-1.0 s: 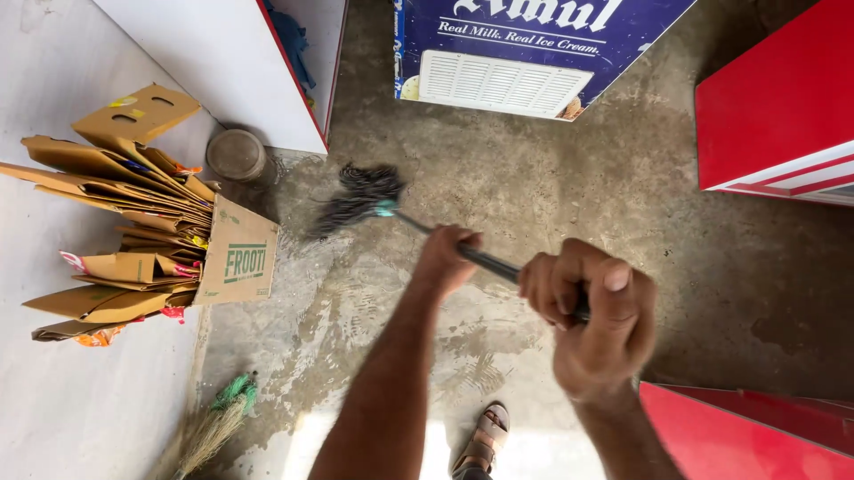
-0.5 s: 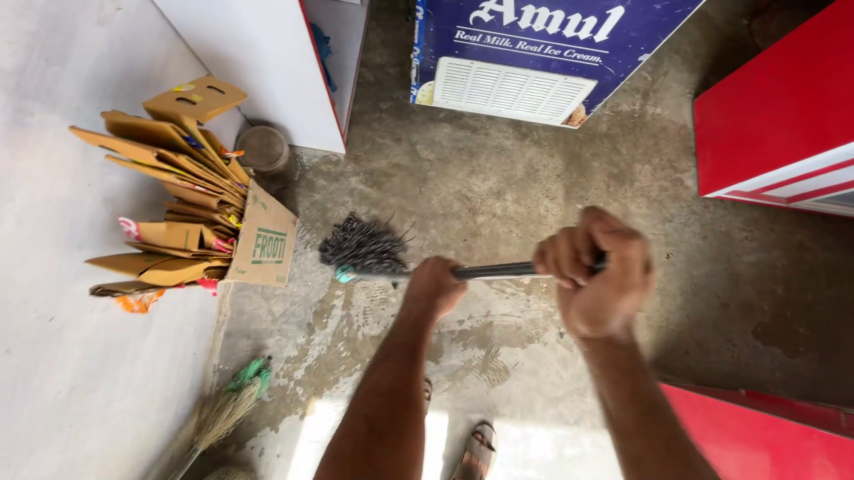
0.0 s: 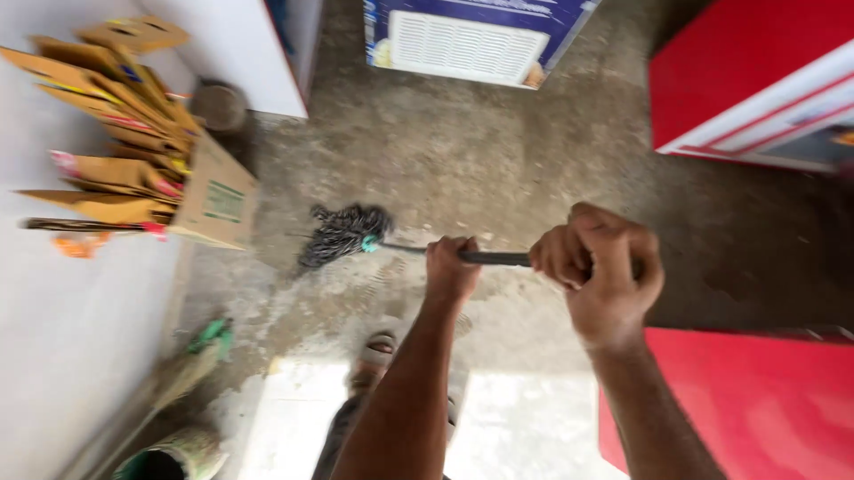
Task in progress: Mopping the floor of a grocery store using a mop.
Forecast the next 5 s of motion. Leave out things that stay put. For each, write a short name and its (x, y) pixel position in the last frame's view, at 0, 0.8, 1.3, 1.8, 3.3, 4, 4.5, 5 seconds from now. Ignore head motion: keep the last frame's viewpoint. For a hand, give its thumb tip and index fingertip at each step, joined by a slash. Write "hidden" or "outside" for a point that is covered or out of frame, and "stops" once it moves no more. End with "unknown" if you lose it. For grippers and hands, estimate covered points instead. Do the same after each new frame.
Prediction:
string mop with dark handle: (414, 249) (409, 352) (637, 450) (607, 434) (133, 311) (110, 331) (169, 372) (125, 378)
left hand: (475, 238)/(469, 259) (445, 345)/(439, 354) (677, 428)/(650, 438) (614, 422)/(606, 417) (228, 284)/(232, 294) (222, 289)/(222, 298) (267, 330)/(263, 320) (231, 326)/(232, 315)
right hand: (590, 220)/(592, 271) (607, 424)/(581, 452) outside outside (148, 364)/(162, 382) (68, 372)/(101, 393) (68, 427)/(101, 441) outside/(27, 441)

